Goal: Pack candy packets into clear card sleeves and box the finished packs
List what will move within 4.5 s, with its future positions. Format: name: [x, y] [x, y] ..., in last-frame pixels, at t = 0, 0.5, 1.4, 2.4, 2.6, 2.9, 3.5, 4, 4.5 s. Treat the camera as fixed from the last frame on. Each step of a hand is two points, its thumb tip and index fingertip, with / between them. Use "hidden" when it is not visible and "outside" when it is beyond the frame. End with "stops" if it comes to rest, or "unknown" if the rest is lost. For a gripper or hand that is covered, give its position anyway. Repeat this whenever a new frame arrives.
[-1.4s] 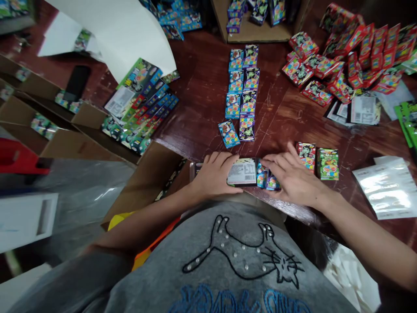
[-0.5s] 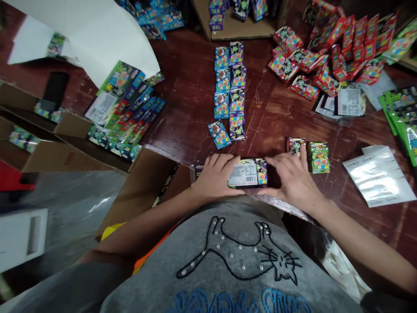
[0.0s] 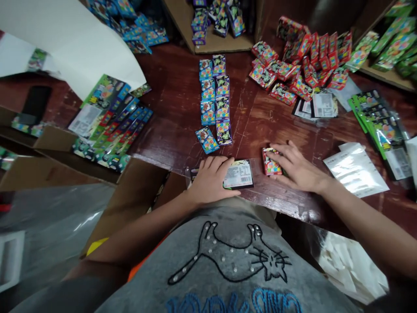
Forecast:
clear sleeve with green and black card: [227, 175] [229, 173] [250, 174] [280, 175] [276, 179] [281, 179] [294, 187] [309, 207] [326, 198]
red candy packet: [271, 162] [261, 173] hidden hidden hidden hidden hidden hidden hidden
green candy packet: [281, 166] [275, 178] [290, 174] hidden hidden hidden hidden hidden hidden
left hand: [211, 189]/[209, 156] [214, 188]/[211, 155] [233, 185]/[232, 154] [249, 150]/[254, 130] [248, 147]/[253, 140] [256, 139]/[259, 136] [277, 155]/[275, 153] [303, 169]/[299, 170] [305, 167]/[304, 167]
right hand: [247, 172]/[240, 149] [234, 186]/[231, 161] [256, 184]/[249, 159] [274, 162]/[289, 145] [270, 162]/[275, 150] [277, 159]/[281, 145] [295, 164]/[286, 167] [345, 159]/[337, 153] [347, 172]/[346, 162]

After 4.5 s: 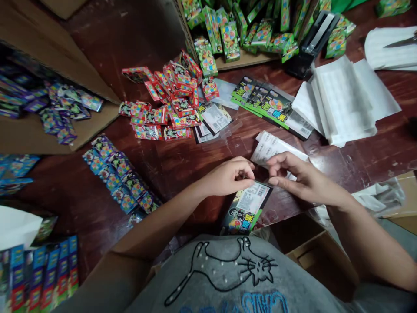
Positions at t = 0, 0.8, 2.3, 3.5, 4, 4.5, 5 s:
clear sleeve with green and black card: [246, 208] [222, 207] [207, 215] [191, 226] [190, 230] [186, 237] [195, 238]
left hand: [225, 179]/[226, 178] [188, 187]/[180, 176] [186, 207]/[174, 185] [154, 208]/[155, 200] [153, 214]/[155, 211] [152, 212]/[158, 209] [161, 222]/[170, 217]
right hand: [245, 177]/[241, 165] [223, 194]/[230, 160] [168, 186]/[139, 180] [178, 210]/[181, 195] [173, 213]/[183, 174] [180, 215]/[168, 206] [186, 215]/[181, 176]

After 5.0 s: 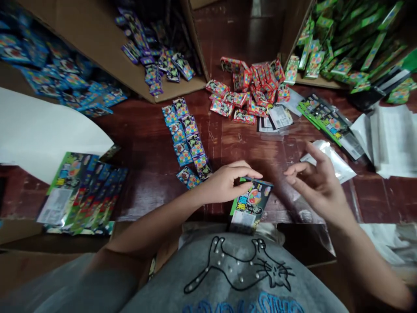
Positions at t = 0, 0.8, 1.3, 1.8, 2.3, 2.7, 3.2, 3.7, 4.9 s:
clear sleeve with green and black card: [251, 204] [250, 210] [199, 192] [63, 156] [72, 162] [82, 175] [74, 181] [73, 172] [64, 170]
stack of filled candy packs: [85, 193] [85, 193] [85, 193] [85, 193] [85, 193] [99, 179] [101, 189] [99, 177] [96, 175]
left hand: [226, 181]/[234, 179] [223, 182]/[229, 181] [177, 195]/[172, 174] [44, 198]/[11, 169] [26, 210]/outside [33, 225]/[64, 215] [24, 219]/[70, 219] unknown
right hand: [258, 178]/[275, 142] [231, 184]/[235, 184] unknown

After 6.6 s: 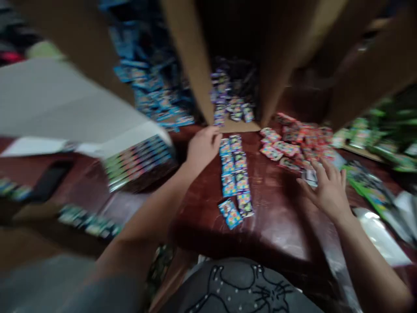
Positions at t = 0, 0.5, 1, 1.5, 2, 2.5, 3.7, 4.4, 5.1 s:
clear sleeve with green and black card: hidden [393, 206] [397, 201] [301, 205] [231, 231] [197, 221] [192, 228] [220, 223] [233, 221]
blue candy packet: [230, 214] [230, 214] [230, 214] [230, 214] [230, 214] [230, 214] [236, 216] [251, 221] [256, 220]
purple candy packet: [245, 205] [245, 205] [245, 205] hidden hidden hidden [249, 218] [262, 225] [264, 219]
left hand: [192, 138]/[191, 131] [244, 164]/[244, 162] [286, 183]/[286, 178] [264, 183]/[269, 168] [209, 253]/[206, 219] [184, 216]/[188, 207] [174, 240]/[186, 209] [209, 233]/[209, 203] [222, 235]/[224, 203]
right hand: [277, 176]/[287, 154] [351, 183]/[361, 178] [352, 165]/[348, 167] [278, 168]/[268, 151] [221, 237]/[209, 239] unknown

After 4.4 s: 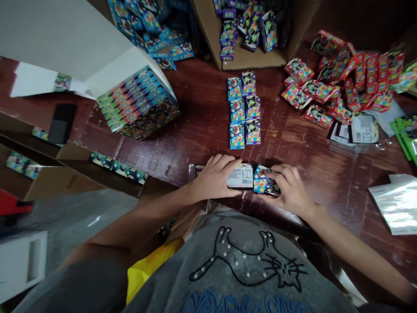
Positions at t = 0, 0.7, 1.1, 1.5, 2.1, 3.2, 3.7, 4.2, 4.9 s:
clear sleeve with green and black card: [225, 177] [240, 176] [247, 175] [250, 173] [279, 185] [296, 190] [296, 190] [275, 179] [279, 186]
red candy packet: hidden hidden hidden hidden hidden [316, 176] [310, 185] [329, 174] [299, 181]
green candy packet: hidden hidden hidden hidden hidden [360, 193] [337, 193] [352, 192] [340, 213]
left hand: [213, 187]/[215, 158] [226, 189]/[233, 160] [231, 191]/[237, 161] [235, 191]/[243, 159] [254, 163]/[265, 144] [272, 182]/[286, 160] [268, 188]/[298, 151] [233, 186]/[245, 161] [235, 188]/[248, 162]
right hand: [233, 192]/[235, 171] [252, 190]/[253, 163] [257, 191]/[254, 163] [255, 188]/[248, 161] [336, 133]/[354, 111] [307, 193]/[317, 161] [280, 188]/[296, 159] [297, 183]/[314, 170] [266, 181]/[268, 151]

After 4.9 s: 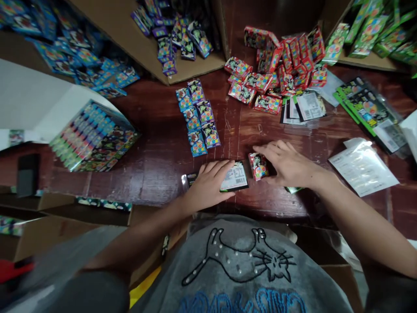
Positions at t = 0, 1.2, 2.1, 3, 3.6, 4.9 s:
clear sleeve with green and black card: [220, 178] [225, 177] [242, 174] [320, 181] [344, 180] [388, 200]
red candy packet: [258, 165] [253, 177] hidden hidden hidden hidden
green candy packet: [295, 186] [286, 178] [272, 177] hidden hidden hidden
left hand: [206, 187]/[210, 159] [210, 191]/[222, 169] [226, 190]/[231, 161] [253, 157]/[249, 139] [252, 152]/[251, 146] [303, 177]/[302, 177]
right hand: [231, 172]/[225, 145] [255, 192]/[240, 166] [245, 190]/[238, 168] [270, 165]/[266, 149] [277, 170]/[281, 154] [333, 146]/[326, 141]

